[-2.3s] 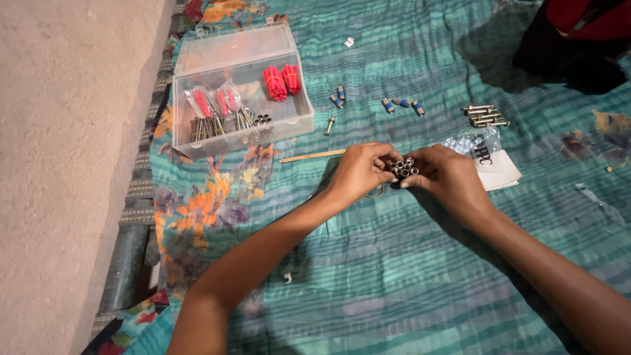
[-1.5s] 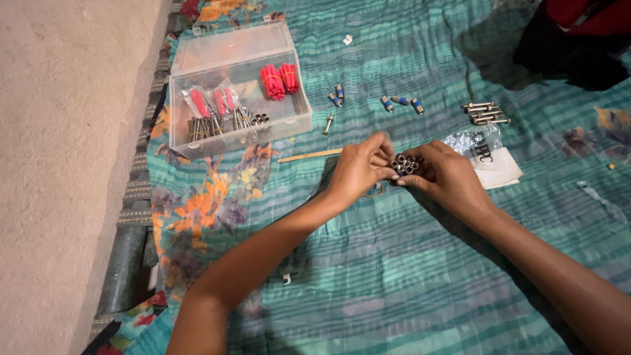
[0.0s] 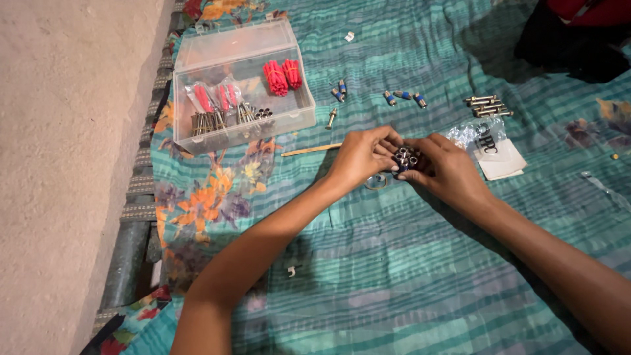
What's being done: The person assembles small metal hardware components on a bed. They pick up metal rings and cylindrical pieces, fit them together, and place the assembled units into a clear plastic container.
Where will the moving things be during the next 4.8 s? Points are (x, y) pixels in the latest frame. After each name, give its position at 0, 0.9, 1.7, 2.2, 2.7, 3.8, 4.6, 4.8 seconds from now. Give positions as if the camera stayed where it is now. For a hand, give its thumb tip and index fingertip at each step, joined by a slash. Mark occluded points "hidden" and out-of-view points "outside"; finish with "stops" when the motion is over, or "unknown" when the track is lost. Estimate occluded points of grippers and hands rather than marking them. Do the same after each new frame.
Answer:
yellow rubber band: (376, 181) (383, 161) (374, 147) (400, 151) (431, 140) (424, 172) (402, 168) (403, 169)
left hand: (394, 161)/(398, 145) (374, 157)/(370, 146) (389, 121)/(384, 125) (406, 125)/(403, 133) (416, 140)/(413, 138) (413, 146)/(422, 130) (390, 178)/(390, 164) (391, 178)/(397, 162)
right hand: (401, 179)/(408, 144) (416, 163)/(417, 129) (430, 152)/(417, 151) (424, 179)/(432, 174) (520, 135)/(461, 123) (421, 177)/(402, 163) (419, 170)/(410, 136) (415, 172)/(408, 138)

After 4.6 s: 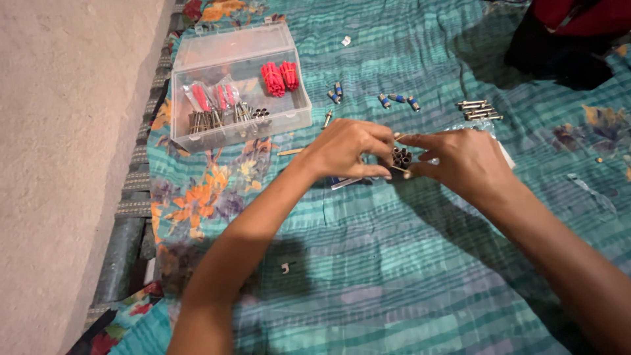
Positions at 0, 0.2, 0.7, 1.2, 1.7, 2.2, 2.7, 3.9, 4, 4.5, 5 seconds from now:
bundle of blue and silver connectors: (401, 158) (401, 158) (398, 159) (396, 161) (397, 156) (391, 158) (395, 161) (397, 156) (412, 143) (424, 133) (425, 134)
yellow rubber band: (397, 168) (398, 170) (396, 168) hidden hidden hidden hidden hidden hidden (426, 137) (428, 136)
left hand: (385, 178)/(385, 163) (387, 177)/(392, 162) (386, 173)/(388, 161) (384, 175)/(384, 165) (387, 177)/(386, 167) (386, 171)/(389, 147) (385, 164)/(389, 142) (383, 168)/(377, 156) (388, 160)/(385, 148) (417, 152)/(417, 126) (422, 152)/(423, 120)
right hand: (413, 170)/(405, 137) (410, 172)/(403, 139) (409, 167)/(402, 142) (399, 176)/(397, 149) (399, 174)/(398, 149) (399, 176)/(396, 151) (397, 178)/(390, 146) (398, 155)/(399, 150) (415, 141)/(407, 140) (438, 124)/(423, 120) (441, 123)/(429, 115)

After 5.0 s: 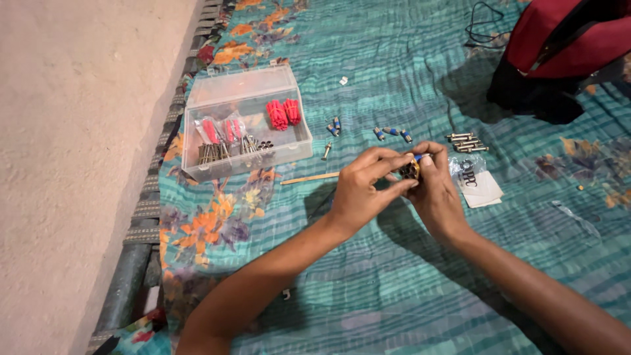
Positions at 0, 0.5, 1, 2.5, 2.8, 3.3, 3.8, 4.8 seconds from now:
bundle of blue and silver connectors: (413, 168) (386, 70) (364, 98) (368, 96) (362, 99) (362, 98) (374, 109) (400, 102)
yellow rubber band: (416, 169) (395, 132) (373, 94) hidden hidden hidden hidden hidden
left hand: (412, 183)/(411, 154) (385, 91)/(386, 48) (362, 114)/(359, 81) (372, 108)/(370, 77) (369, 113)/(365, 82) (364, 114)/(360, 83) (375, 127)/(378, 94) (396, 114)/(390, 96)
right hand: (428, 157)/(417, 149) (414, 58)/(386, 54) (391, 81)/(363, 78) (391, 84)/(369, 79) (383, 85)/(367, 72) (402, 75)/(365, 72) (408, 76)/(379, 84) (443, 80)/(412, 90)

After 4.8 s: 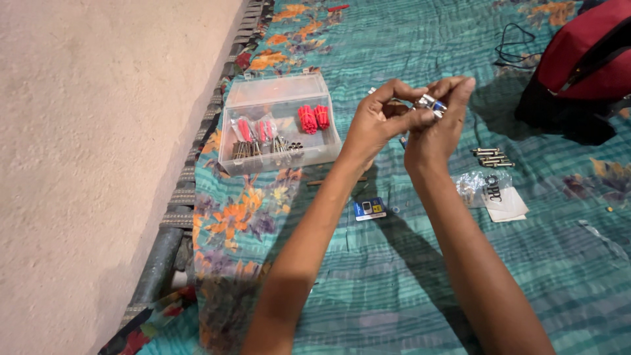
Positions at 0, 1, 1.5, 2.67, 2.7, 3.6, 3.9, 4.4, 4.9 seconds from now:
bundle of blue and silver connectors: (431, 106) (420, 113) (406, 129) hidden hidden (383, 122) (380, 122) (364, 141) (323, 121)
yellow rubber band: hidden (421, 109) (408, 126) hidden hidden (382, 121) hidden hidden hidden
left hand: (426, 116)/(421, 99) (415, 99)/(418, 99) (396, 108)/(388, 94) (389, 108)/(391, 72) (389, 108)/(391, 72) (359, 98)/(364, 59) (359, 95)/(370, 64) (375, 102)/(378, 92) (306, 117)/(304, 115)
right hand: (475, 87)/(443, 95) (453, 88)/(428, 85) (445, 102)/(401, 101) (404, 97)/(383, 93) (403, 97)/(383, 93) (408, 103)/(371, 90) (399, 104)/(372, 87) (372, 125)/(352, 120) (320, 134)/(321, 122)

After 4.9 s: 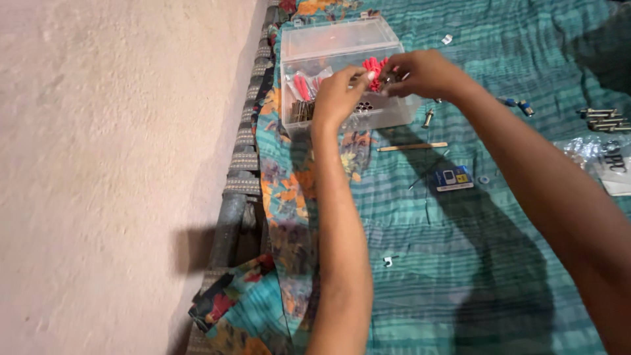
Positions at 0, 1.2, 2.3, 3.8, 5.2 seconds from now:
bundle of blue and silver connectors: (390, 78) (392, 104) stops
four blue and silver connectors: (519, 106) (505, 101) (489, 107) (496, 129) (493, 126)
three blue and silver connectors: hidden hidden (454, 105) (480, 126) (485, 127)
left hand: (371, 74)/(366, 72) (430, 101)/(432, 87) (453, 109)/(443, 100) (479, 140)/(476, 123) (484, 134)/(486, 112)
right hand: (386, 94)/(386, 80) (522, 107)/(519, 89) (477, 115)/(473, 104) (494, 146)/(485, 125) (495, 146)/(485, 125)

